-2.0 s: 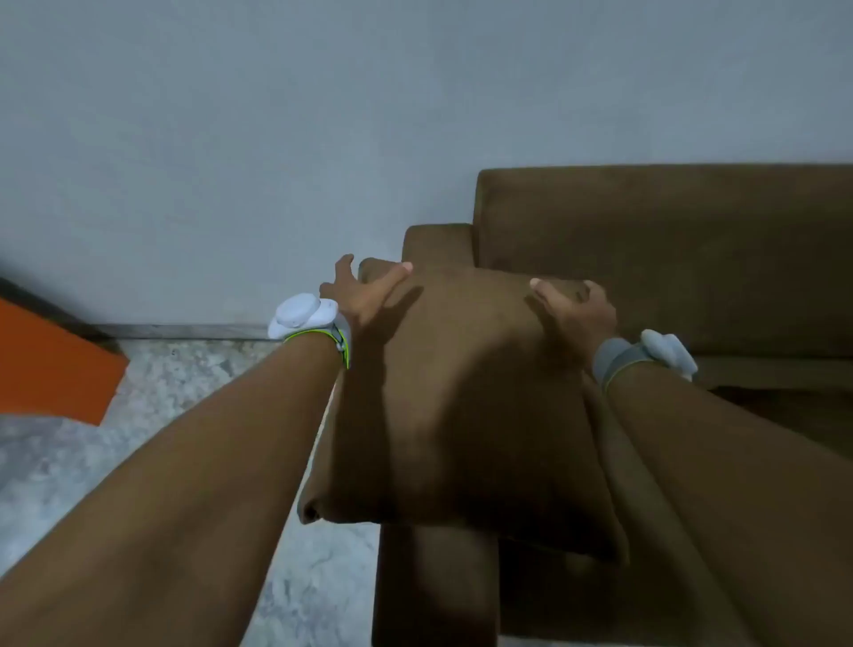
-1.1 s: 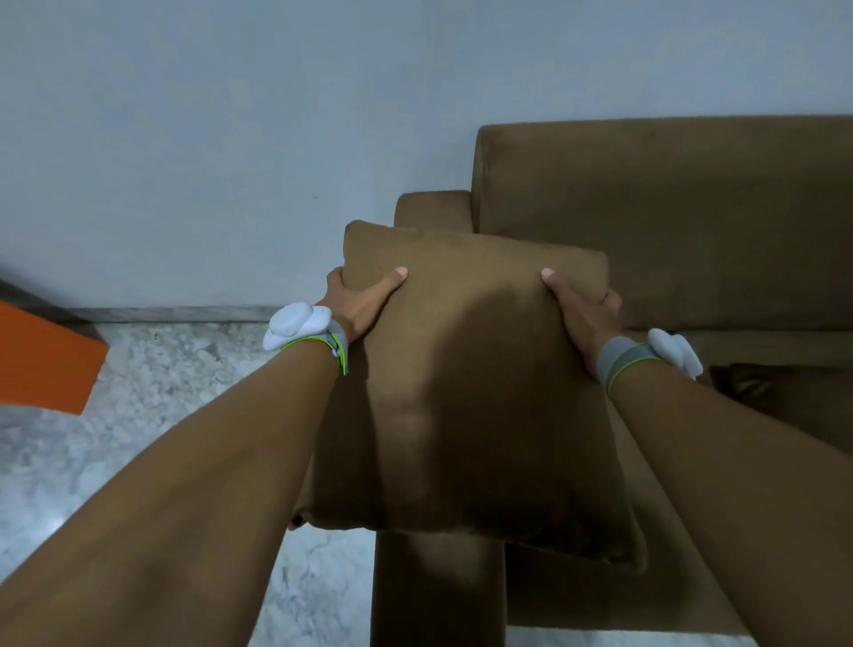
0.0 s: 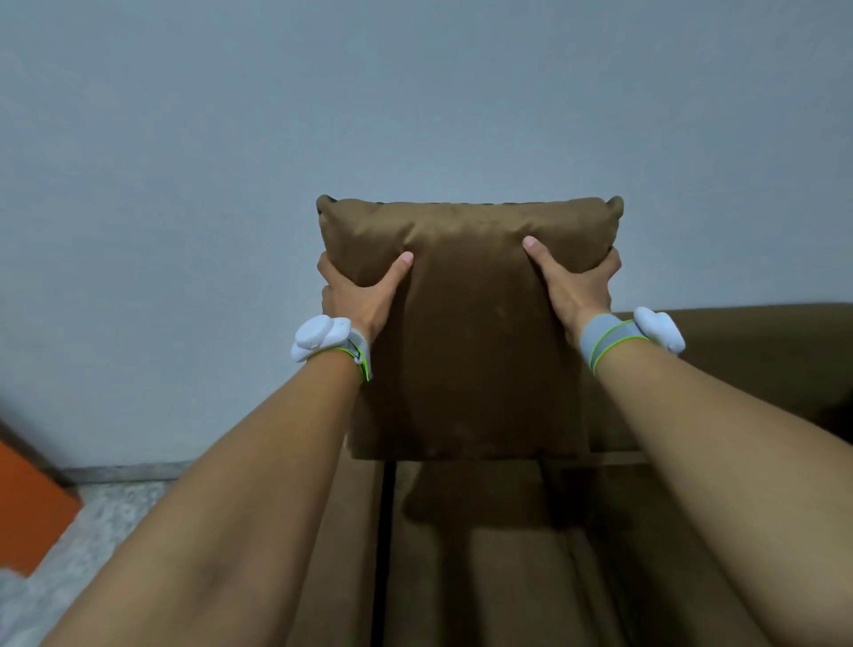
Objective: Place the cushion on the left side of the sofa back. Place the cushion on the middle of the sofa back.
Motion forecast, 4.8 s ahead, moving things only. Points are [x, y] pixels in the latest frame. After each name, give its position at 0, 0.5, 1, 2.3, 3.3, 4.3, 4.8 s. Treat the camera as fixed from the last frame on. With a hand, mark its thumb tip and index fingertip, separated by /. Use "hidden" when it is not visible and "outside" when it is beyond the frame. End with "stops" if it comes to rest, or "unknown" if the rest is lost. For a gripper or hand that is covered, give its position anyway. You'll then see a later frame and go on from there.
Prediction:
brown square cushion: [469, 327] [499, 357] [482, 378] [471, 415] stops
brown square cushion: [646, 560] [646, 560] [646, 560] [646, 560] [646, 560] [646, 560] [677, 585]
left hand: [408, 250]/[334, 249] [442, 284]/[367, 282] [440, 313]/[387, 327] [537, 294]/[488, 294] outside/[744, 394] [703, 477]/[636, 480] [637, 487]/[588, 496]
right hand: [531, 234]/[607, 245] [561, 265]/[629, 274] [533, 305]/[582, 323] [590, 305]/[620, 306] outside [790, 487]/[793, 485] [718, 479]/[739, 488]

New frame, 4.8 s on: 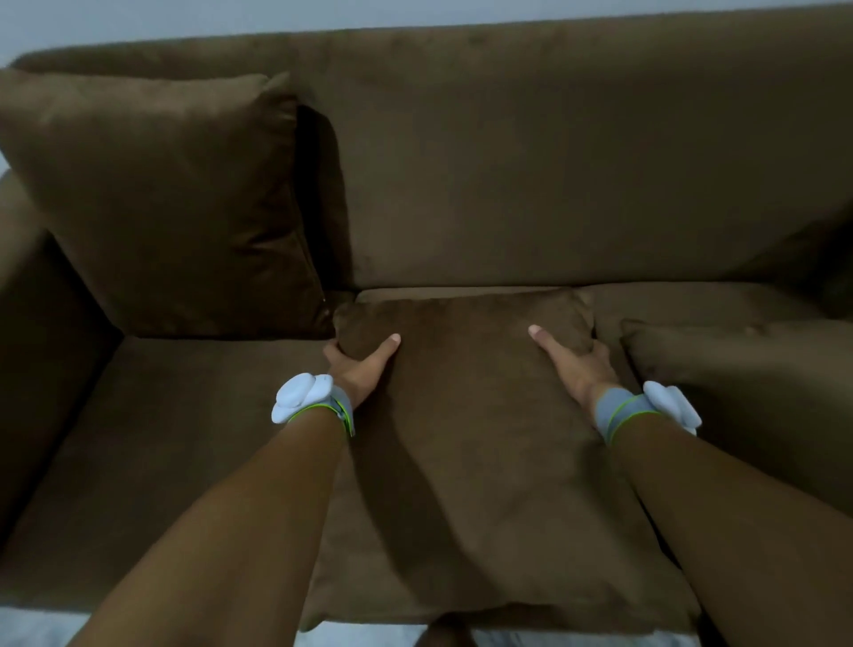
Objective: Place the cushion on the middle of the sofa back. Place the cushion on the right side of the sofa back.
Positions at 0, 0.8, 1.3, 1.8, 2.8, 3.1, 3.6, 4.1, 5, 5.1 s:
brown square cushion: [480, 454] [540, 402] [561, 393] [493, 223] [475, 203] [456, 205] stops
brown square cushion: [773, 407] [773, 407] [773, 407] [773, 407] [773, 407] [773, 407] [773, 407] [773, 407] [840, 485] [840, 483]
left hand: [396, 330]/[342, 342] [351, 113]/[62, 189] unknown
right hand: [534, 322]/[586, 338] outside unknown

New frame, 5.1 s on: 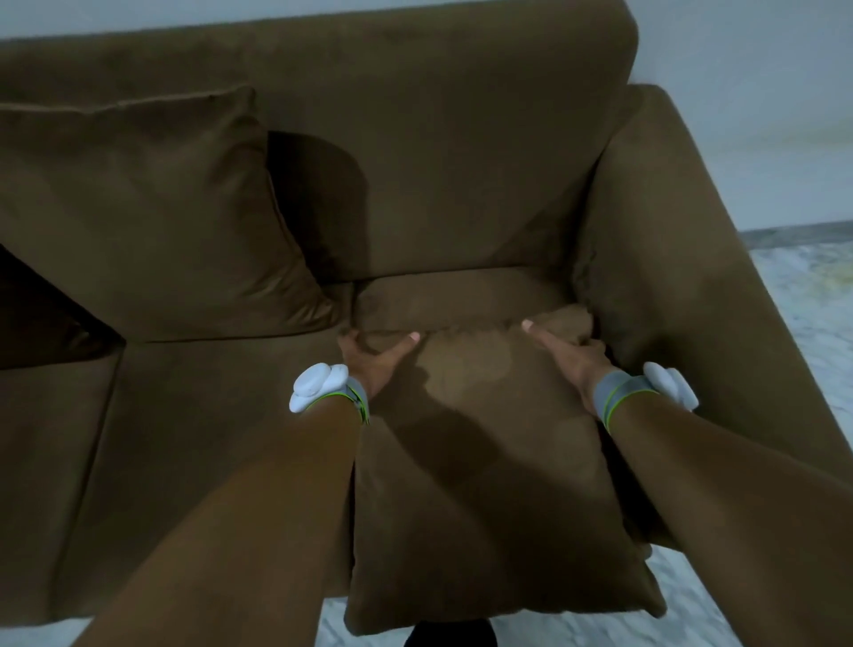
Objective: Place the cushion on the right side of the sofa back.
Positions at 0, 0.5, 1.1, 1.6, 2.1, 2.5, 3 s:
brown square cushion: [489, 467] [489, 478] [558, 555] [573, 533] [500, 273] [473, 229] [465, 231]
left hand: [419, 330]/[356, 333] [410, 390]/[333, 361] unknown
right hand: [521, 317]/[585, 341] [573, 380]/[637, 395] unknown

